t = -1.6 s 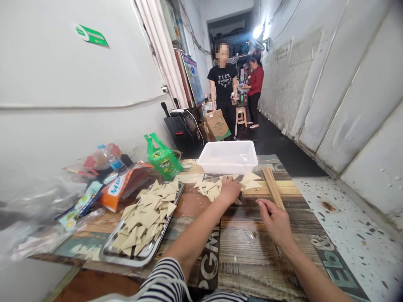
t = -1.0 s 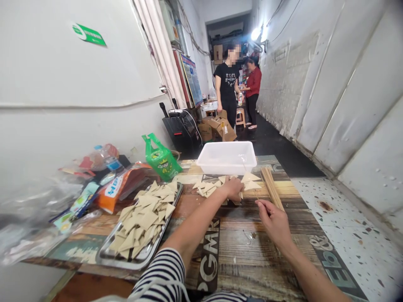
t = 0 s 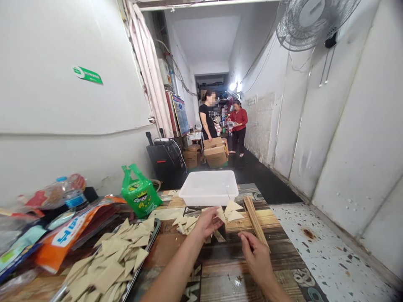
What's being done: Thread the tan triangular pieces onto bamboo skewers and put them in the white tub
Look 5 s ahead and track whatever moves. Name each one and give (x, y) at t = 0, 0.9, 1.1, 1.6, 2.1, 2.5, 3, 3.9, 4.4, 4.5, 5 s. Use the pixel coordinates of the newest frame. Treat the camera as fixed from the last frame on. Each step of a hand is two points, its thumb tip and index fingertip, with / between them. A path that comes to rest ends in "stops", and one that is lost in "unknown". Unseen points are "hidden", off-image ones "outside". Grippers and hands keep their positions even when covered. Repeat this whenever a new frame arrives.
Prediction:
bamboo skewer with tan triangles: (235, 216) (227, 222) (224, 227) (213, 243) stops
tan triangular piece: (221, 214) hidden hidden (193, 220) (193, 220) (194, 220) (194, 220) (195, 219) (196, 220) (197, 220) (199, 221)
left hand: (219, 213)/(221, 209) (197, 221)/(193, 204) (198, 216)/(200, 209) (192, 216)/(194, 215) (191, 217)/(195, 215) (191, 217)/(194, 215) (192, 217)/(194, 216) (192, 216)/(195, 216) (194, 217)/(197, 217) (194, 217)/(198, 217) (197, 219)/(200, 218)
right hand: (243, 236)/(236, 234) (237, 245)/(232, 243) (234, 248)/(229, 247) (227, 263)/(222, 263) stops

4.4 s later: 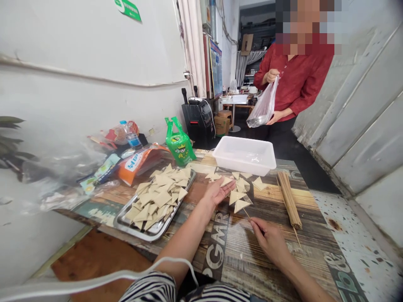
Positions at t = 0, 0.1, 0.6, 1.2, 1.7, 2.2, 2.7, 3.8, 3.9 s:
bamboo skewer with tan triangles: (240, 204) (240, 203) (241, 204) (241, 202) (241, 201) (242, 202) (243, 202) (236, 153) (237, 154)
tan triangular piece: (226, 180) (226, 181) (229, 182) (229, 180) (230, 180) (229, 182) (234, 185) (232, 152) (232, 154)
left hand: (224, 177)/(227, 178) (225, 178)/(228, 178) (226, 180)/(230, 179) (226, 176)/(232, 177) (228, 178)/(230, 176) (227, 179)/(229, 178) (232, 183)/(235, 181) (233, 190)/(230, 183) (233, 191)/(231, 183)
right hand: (252, 223)/(246, 221) (252, 223)/(246, 221) (252, 223)/(246, 221) (252, 222)/(246, 220) (252, 223)/(246, 218) (252, 222)/(244, 220) (251, 220)/(244, 223) (246, 156)/(247, 154) (246, 157)/(246, 155)

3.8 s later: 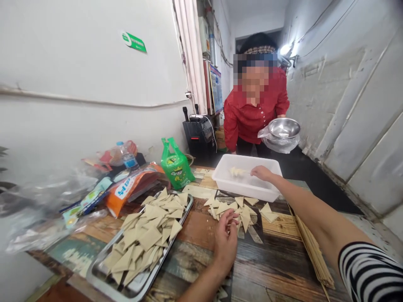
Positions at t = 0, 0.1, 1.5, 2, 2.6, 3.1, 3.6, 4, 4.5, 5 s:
left hand: (236, 222)/(233, 211) (236, 223)/(234, 212) (245, 234)/(247, 223) (280, 244)/(293, 238) (294, 238)/(306, 235) (298, 241)/(309, 238) (298, 239)/(311, 238) (298, 237)/(315, 236) (279, 221)/(292, 224) (270, 238)/(274, 237)
right hand: (250, 176)/(250, 173) (249, 177)/(250, 174) (302, 229)/(308, 230) (304, 244)/(305, 240) (307, 274)/(316, 283) (316, 287)/(319, 298) (332, 294)/outside (335, 296)/(327, 291) (318, 235)/(323, 236) (314, 237)/(320, 237)

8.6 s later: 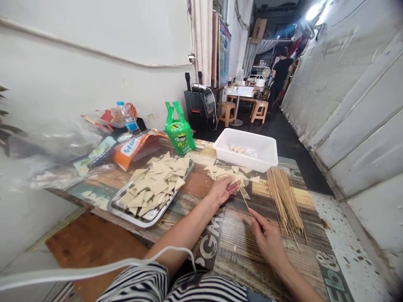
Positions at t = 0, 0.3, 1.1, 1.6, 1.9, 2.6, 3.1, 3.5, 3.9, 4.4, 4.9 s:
single bamboo skewer: (248, 208) (249, 209) (248, 208) (248, 209) (250, 209) (260, 217) (260, 217) (250, 208) (251, 211) (249, 215) (247, 213)
tan triangular piece: (234, 179) (236, 178) (239, 179) (241, 181) (246, 192) (254, 199) (255, 198) (247, 201) (247, 205) (245, 207) (244, 205)
tan triangular piece: hidden hidden hidden hidden hidden hidden (237, 181) (225, 176) stops
left hand: (235, 177)/(233, 177) (233, 175)/(234, 175) (235, 179)/(236, 178) (236, 180)/(238, 180) (244, 190)/(245, 189) (232, 187)/(235, 180) (238, 185)/(237, 182) (227, 173)/(230, 172) (227, 171)/(231, 171) (227, 172)/(229, 169) (225, 174)/(226, 173)
right hand: (252, 219)/(246, 210) (252, 218)/(246, 212) (251, 219)/(246, 213) (251, 218)/(246, 214) (253, 214)/(247, 210) (257, 205)/(250, 208) (258, 205)/(250, 207) (253, 211)/(245, 208) (252, 215)/(247, 210) (250, 217)/(247, 211) (250, 219)/(244, 212)

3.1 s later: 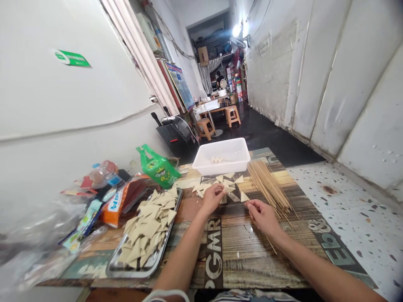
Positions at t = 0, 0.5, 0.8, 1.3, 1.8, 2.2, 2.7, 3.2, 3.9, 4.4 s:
single bamboo skewer: (254, 212) (243, 209) (245, 211) (244, 215) (241, 214) stops
tan triangular piece: (244, 197) (239, 204) (240, 206) (239, 209) (236, 209) stops
tan triangular piece: (224, 189) (213, 189) (213, 188) (216, 187) (215, 187) (215, 187) (216, 188) stops
left hand: (226, 192)/(225, 190) (213, 185)/(216, 183) (212, 184)/(215, 182) (213, 185)/(215, 181) (212, 187)/(213, 186) (213, 188)/(212, 188) (214, 188)/(214, 187) (214, 188)/(214, 187) stops
right hand: (247, 203)/(244, 207) (244, 210)/(241, 210) (246, 214)/(242, 211) (245, 217)/(242, 213) (245, 219)/(240, 215) (244, 220)/(239, 216) stops

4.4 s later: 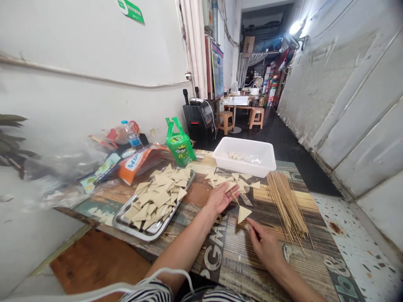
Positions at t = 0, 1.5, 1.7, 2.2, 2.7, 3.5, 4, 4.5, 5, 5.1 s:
single bamboo skewer: (247, 221) (251, 219) (250, 216) (251, 212) (251, 214) (249, 215) (262, 207) (265, 206) (259, 208) (254, 209)
tan triangular piece: (243, 214) (247, 210) (247, 208) (245, 196) (248, 200) (243, 204) (259, 195) (263, 194) (255, 197) (250, 200)
tan triangular piece: (231, 186) (244, 200) (245, 198) (242, 187) (244, 197) (239, 193) (257, 186) (260, 185) (251, 187) (245, 190)
left hand: (229, 183)/(231, 182) (243, 195)/(247, 194) (243, 194)/(246, 193) (243, 192)/(243, 190) (245, 196)/(247, 196) (237, 190)/(240, 190) (247, 192)/(250, 193) (242, 188)/(246, 186) (237, 181)/(238, 181) (233, 179)/(233, 179)
right hand: (251, 228)/(244, 220) (253, 225)/(247, 216) (252, 222)/(247, 214) (254, 216)/(248, 214) (252, 218)/(246, 218) (250, 218)/(243, 219) (264, 210)/(258, 211) (266, 210)/(261, 210) (260, 214)/(255, 214) (257, 218)/(252, 214)

